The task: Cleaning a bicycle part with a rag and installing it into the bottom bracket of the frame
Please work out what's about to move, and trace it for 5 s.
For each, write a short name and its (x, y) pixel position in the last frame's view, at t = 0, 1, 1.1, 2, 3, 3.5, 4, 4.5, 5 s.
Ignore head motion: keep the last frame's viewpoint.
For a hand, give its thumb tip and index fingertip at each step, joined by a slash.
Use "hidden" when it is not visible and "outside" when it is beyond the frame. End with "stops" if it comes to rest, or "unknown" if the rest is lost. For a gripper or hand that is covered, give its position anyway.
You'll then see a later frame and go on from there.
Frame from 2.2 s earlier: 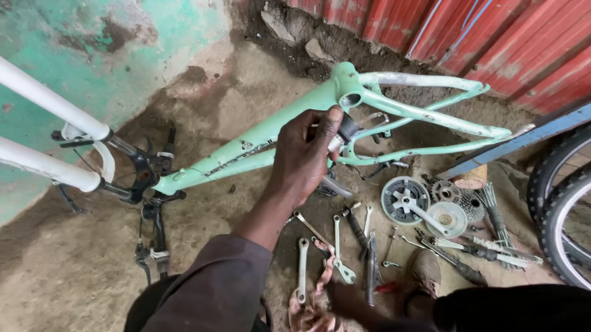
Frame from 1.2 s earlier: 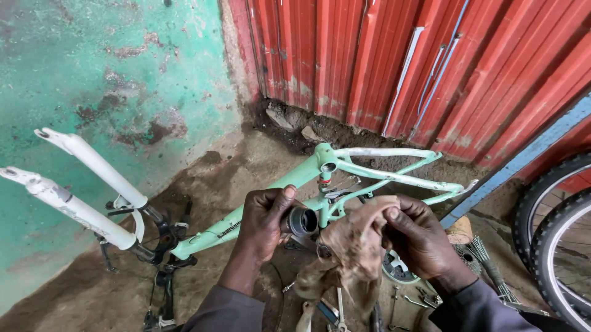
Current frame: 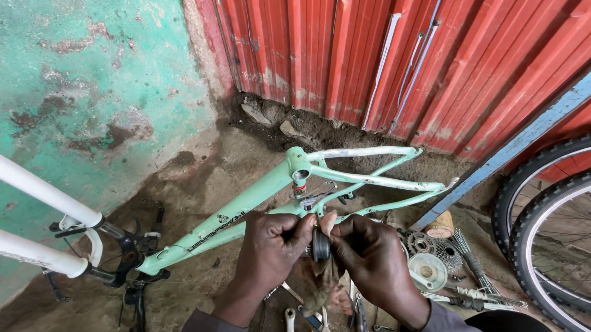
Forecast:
black bottom bracket cup on splined wrench: (319, 244) (306, 243) (304, 242) (300, 259) (317, 280) (324, 275) (298, 255) (249, 260) (185, 225)
dirty pink rag: (325, 281) (330, 285) (326, 285) (336, 252) (342, 289) (348, 261) (297, 226) (283, 252) (270, 247)
left hand: (313, 222)/(298, 250) (299, 220)/(285, 247) (297, 215)/(293, 232) (279, 217)/(287, 248) (311, 235)/(310, 257) (325, 248)/(324, 243) (293, 223)/(297, 233) (254, 225)/(267, 218) (180, 210)/(183, 202)
right hand: (333, 246)/(334, 245) (323, 254)/(325, 255) (319, 258)/(327, 261) (354, 234)/(354, 230) (333, 261)/(325, 270) (341, 237)/(334, 230) (328, 251)/(324, 242) (326, 289)/(308, 254) (335, 276)/(326, 272)

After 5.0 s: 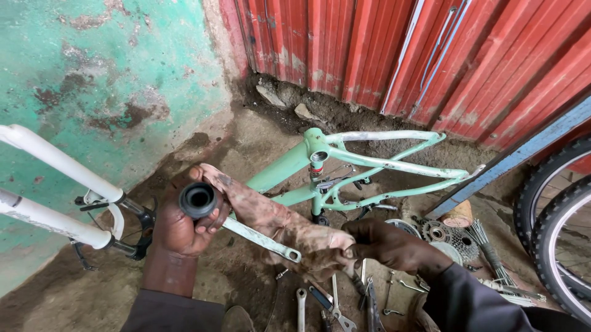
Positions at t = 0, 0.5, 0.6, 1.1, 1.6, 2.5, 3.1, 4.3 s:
black bottom bracket cup on splined wrench: (199, 200) (285, 222) (304, 232) (324, 246) (319, 234) (317, 238) (330, 250) (294, 231)
dirty pink rag: (282, 226) (366, 230) (367, 237) (359, 246) (346, 242) (349, 241) (363, 237) (328, 247)
left hand: (194, 184)/(197, 176) (276, 193)/(276, 203) (296, 202)/(298, 211) (324, 221)/(316, 228) (313, 213)/(307, 216) (316, 216)/(314, 217) (332, 226)/(330, 229) (291, 209)/(285, 200)
right hand: (345, 258)/(336, 254) (363, 209)/(356, 203) (355, 212)/(347, 204) (344, 227)/(348, 217) (352, 226)/(348, 222) (362, 204)/(355, 201) (362, 216)/(362, 202) (362, 225)/(370, 226)

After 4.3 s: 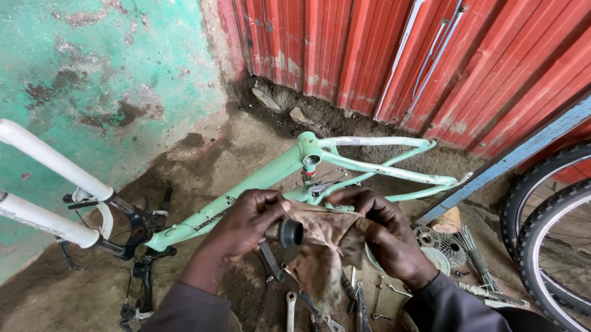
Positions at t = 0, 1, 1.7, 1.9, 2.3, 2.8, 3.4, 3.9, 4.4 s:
black bottom bracket cup on splined wrench: (289, 232) (313, 251) (306, 246) (304, 249) (302, 245) (315, 248) (316, 251) (315, 257) (328, 258)
dirty pink rag: (323, 249) (313, 281) (336, 211) (320, 214) (318, 221) (313, 272) (332, 284) (334, 287) (352, 279)
left hand: (287, 211)/(281, 202) (309, 221)/(303, 222) (312, 220)/(309, 225) (314, 224)/(309, 229) (311, 224)/(303, 229) (308, 218)/(308, 220) (313, 216)/(318, 215) (321, 221)/(323, 221) (323, 221)/(330, 223)
right hand: (357, 227)/(364, 229) (330, 243)/(326, 237) (318, 259)/(319, 251) (319, 262)/(308, 248) (317, 259)/(312, 248) (323, 238)/(322, 241) (332, 247)/(330, 242) (337, 248)/(328, 247) (341, 247)/(330, 246)

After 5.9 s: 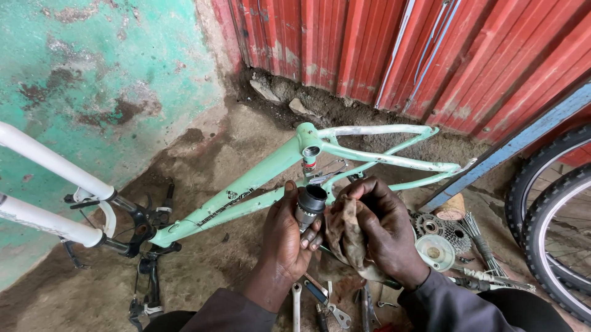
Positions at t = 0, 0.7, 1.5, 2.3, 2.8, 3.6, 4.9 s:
black bottom bracket cup on splined wrench: (311, 201) (312, 202) (318, 203) (325, 220) (309, 212) (303, 233) (316, 243)
dirty pink rag: (347, 235) (338, 229) (341, 241) (343, 263) (355, 231) (355, 219) (352, 250)
left hand: (287, 186)/(313, 202) (289, 190)/(308, 199) (297, 192)/(306, 210) (315, 200)/(307, 209) (288, 184)/(288, 209) (288, 198)/(292, 219) (298, 198)/(307, 232)
right hand: (355, 212)/(352, 201) (330, 221)/(331, 213) (339, 223)/(334, 214) (346, 211)/(336, 206) (365, 194)/(361, 188) (323, 265)/(324, 250) (326, 268)/(357, 249)

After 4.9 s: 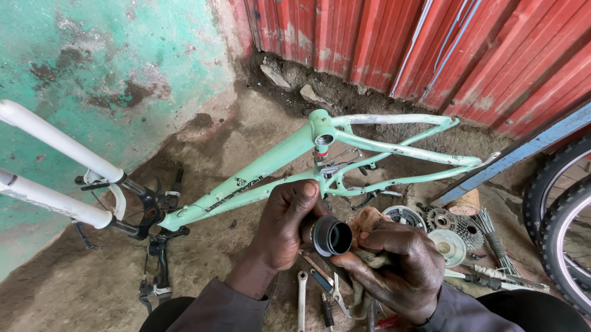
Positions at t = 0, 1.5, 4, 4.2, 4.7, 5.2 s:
black bottom bracket cup on splined wrench: (330, 236) (301, 231) hidden (301, 290) (298, 302) (304, 291)
dirty pink rag: (367, 244) hidden hidden (319, 327) stops
left hand: (312, 189)/(320, 224) (294, 196)/(292, 222) (297, 273)/(294, 277) (298, 274)/(295, 280) (298, 276)/(294, 282) (292, 279)/(289, 288)
right hand: (339, 261)/(372, 244) (339, 287)/(339, 279) unknown

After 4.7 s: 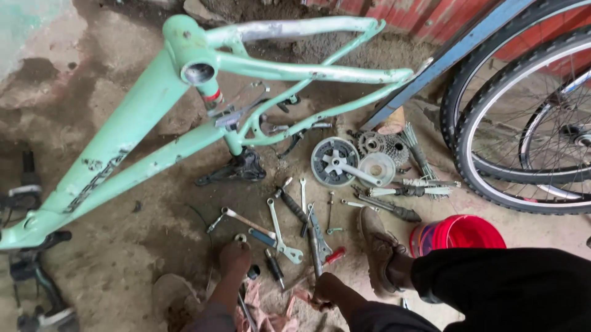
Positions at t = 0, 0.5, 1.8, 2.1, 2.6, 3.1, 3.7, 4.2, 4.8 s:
black bottom bracket cup on splined wrench: (252, 272) (256, 260) (246, 291) (246, 291) (246, 291) (246, 291) (246, 291) (246, 291) hidden
black bottom bracket cartridge with spindle: (274, 267) (274, 267) (256, 231) (274, 251) (251, 261) (242, 267) (252, 271) (252, 245) (250, 252)
left hand: (246, 246)/(244, 252) (239, 252)/(239, 261) (280, 275)/(271, 240) (271, 292)/(281, 264) (242, 285)/(243, 239) (255, 290)/(241, 255) (260, 308)/(260, 266) (260, 284)/(223, 233) outside
right hand: (323, 304)/(322, 298) (284, 264)/(297, 252) (284, 331)/(277, 323) (300, 306)/(300, 286) (280, 312)/(313, 295) outside/(280, 310) outside/(283, 311) (273, 295)/(274, 253) (276, 277)/(249, 226)

